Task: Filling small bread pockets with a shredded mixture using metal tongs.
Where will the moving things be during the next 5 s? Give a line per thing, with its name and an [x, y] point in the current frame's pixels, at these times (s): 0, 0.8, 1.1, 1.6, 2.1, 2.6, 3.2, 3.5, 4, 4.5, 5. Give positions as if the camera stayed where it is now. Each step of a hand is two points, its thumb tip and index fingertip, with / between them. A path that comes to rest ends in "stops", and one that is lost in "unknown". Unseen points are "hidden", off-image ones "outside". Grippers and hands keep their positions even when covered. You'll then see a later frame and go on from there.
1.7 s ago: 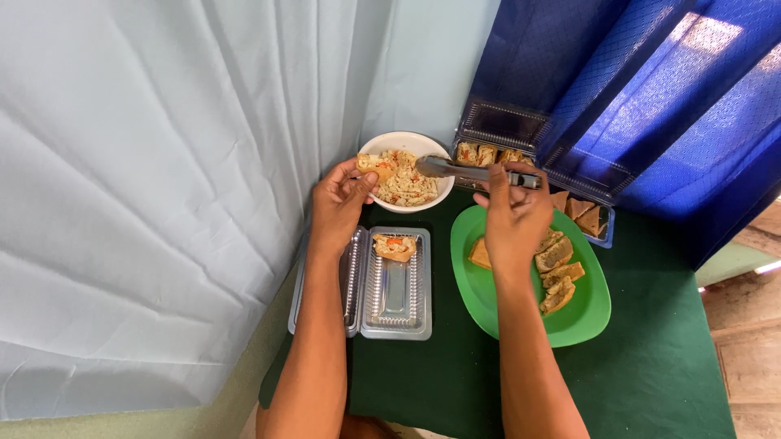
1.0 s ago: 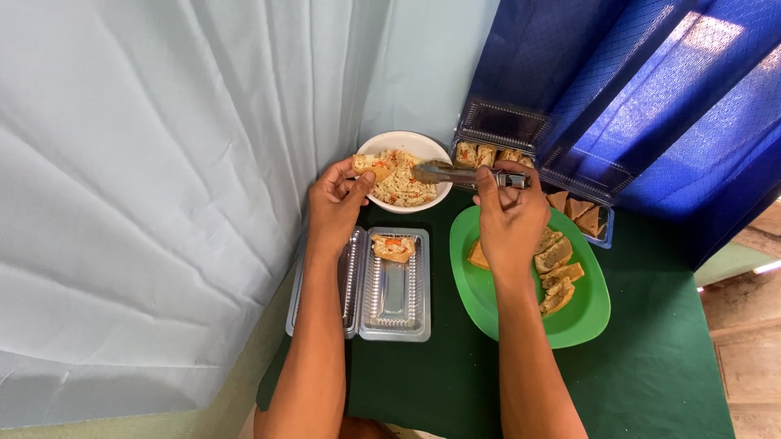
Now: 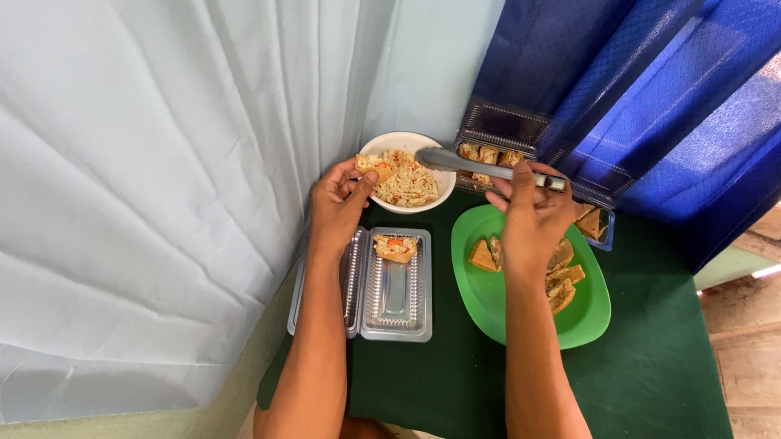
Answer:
metal tongs: [488, 169] [469, 166] [466, 168] [461, 171] [459, 176] [487, 173] [472, 179] [477, 164] [449, 152] [483, 161] [452, 158]
filled bread pocket: [373, 167] [377, 170] [383, 176] [383, 177] [385, 180] [376, 169] [372, 166] [370, 165] [366, 164] [372, 166] [372, 166]
left hand: [373, 173]/[364, 162] [375, 177]/[373, 164] [378, 180]/[380, 166] [380, 181]/[380, 165] [381, 183]/[379, 165] [372, 176]/[367, 159] [370, 174]/[364, 155] [365, 171]/[359, 155] stops
right hand: [525, 165]/[527, 166] [524, 163]/[516, 169] [513, 165]/[510, 165] [511, 164]/[503, 172] [503, 167]/[503, 185] [530, 166]/[528, 171] [495, 170]/[501, 168] [500, 161]/[507, 161] [461, 149]/[472, 147] [514, 152]/[519, 157] [471, 151]/[479, 154]

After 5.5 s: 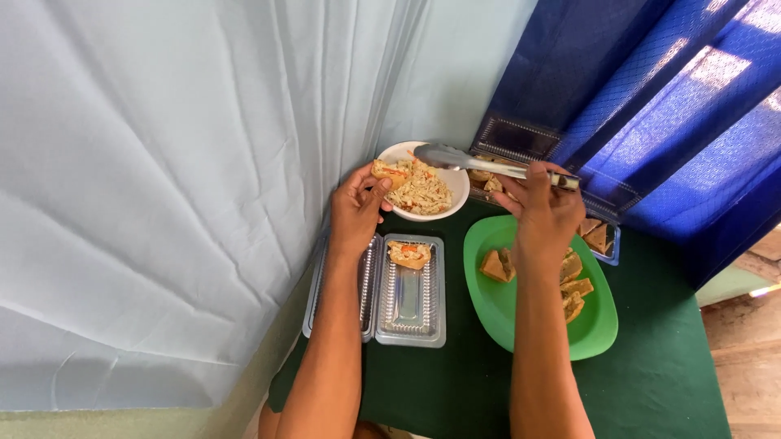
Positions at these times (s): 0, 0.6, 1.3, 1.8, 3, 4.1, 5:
metal tongs: [494, 167] [487, 179] [473, 184] [495, 176] [470, 180] [508, 176] [498, 177]
right hand: [539, 165]/[537, 168] [539, 175]/[537, 178] [513, 178]/[516, 179] [541, 178]/[536, 181] [470, 186]/[479, 175] [562, 183]/[549, 188] [552, 178]/[548, 184]

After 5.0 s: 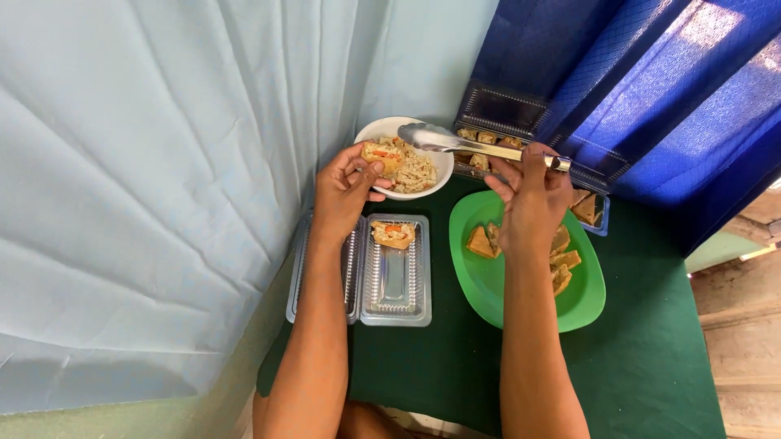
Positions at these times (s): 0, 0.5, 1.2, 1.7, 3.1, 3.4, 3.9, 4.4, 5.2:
metal tongs: [482, 148] [478, 154] [470, 154] [470, 151] [455, 158] [453, 160] [486, 160] [463, 159] [458, 151]
right hand: [537, 147]/[534, 153] [500, 151]/[513, 147] [495, 148]/[508, 143] [519, 143]/[528, 137] [503, 148]/[494, 162] [501, 150]/[495, 165] [534, 149]/[531, 160] [475, 153]/[490, 150] [472, 146]/[483, 142]

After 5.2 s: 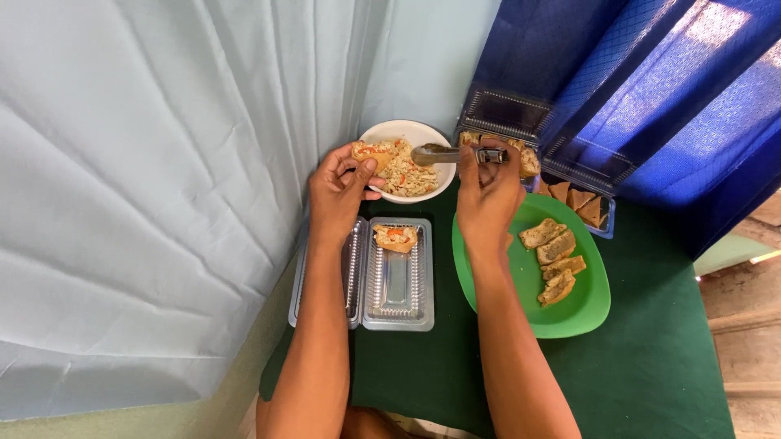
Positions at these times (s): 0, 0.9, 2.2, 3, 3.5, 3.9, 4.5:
metal tongs: [459, 155] [493, 156] [472, 154] [468, 159] [465, 154] [463, 164] [453, 166]
filled bread pocket: [371, 156] [376, 159] [388, 167] [373, 160] [387, 165] [387, 169] [391, 174]
left hand: [371, 160]/[361, 146] [373, 166]/[364, 148] [384, 173]/[378, 152] [373, 164]/[368, 153] [383, 171]/[372, 154] [384, 173]/[377, 157] [390, 177]/[383, 160]
right hand: [472, 150]/[483, 145] [537, 156]/[540, 162] [529, 150]/[522, 159] [520, 153]/[524, 143] [525, 148]/[511, 166] [513, 154]/[499, 170] [500, 157]/[488, 173]

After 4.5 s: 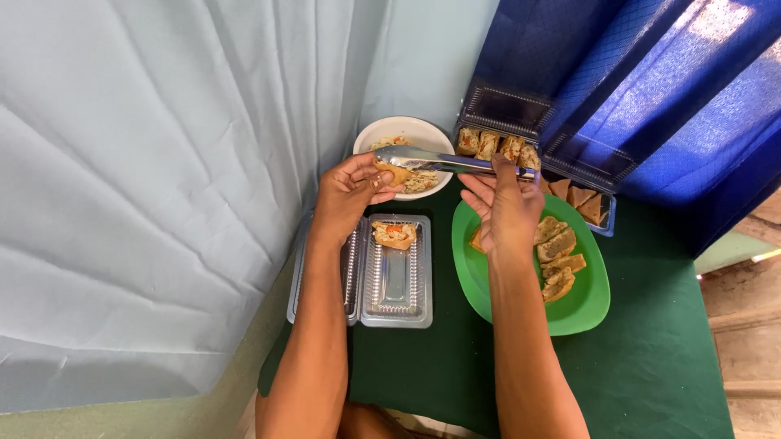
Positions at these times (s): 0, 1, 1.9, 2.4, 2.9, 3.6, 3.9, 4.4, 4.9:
metal tongs: [454, 163] [444, 173] [448, 179] stops
filled bread pocket: [392, 171] [386, 158] [400, 256] [405, 261] [405, 263] [402, 260] [401, 258] [403, 255] [399, 260]
left hand: [390, 174]/[384, 157] [386, 170]/[374, 152] [398, 274]/[391, 252] [398, 281]/[397, 261] [399, 273]/[392, 255] [400, 268]/[391, 252] [399, 272]/[387, 251] [399, 275]/[384, 261] [404, 281]/[379, 251]
right hand: [501, 154]/[489, 170] [444, 182]/[464, 169] [449, 271]/[447, 270] [443, 285]/[444, 279] [438, 281]/[440, 276] [425, 283]/[426, 274] [420, 281]/[421, 269] [418, 278]/[418, 264] [442, 269]/[442, 263]

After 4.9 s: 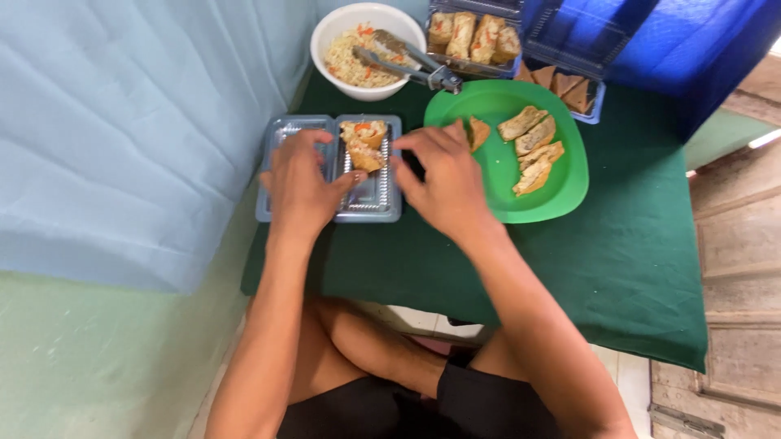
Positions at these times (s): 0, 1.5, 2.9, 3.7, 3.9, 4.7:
empty bread pocket: [478, 132] [493, 130] [472, 136] [475, 142] [472, 155] [452, 151]
left hand: [361, 180]/[330, 146] [480, 133]/[474, 107] [481, 149]/[467, 107] [447, 154]/[464, 138] [451, 157]/[453, 154] [449, 172]/[453, 143]
right hand: [395, 160]/[393, 151] [504, 119]/[492, 102] [479, 130]/[485, 119] [483, 137]/[487, 130] [477, 147]/[480, 141] [459, 148]/[469, 120]

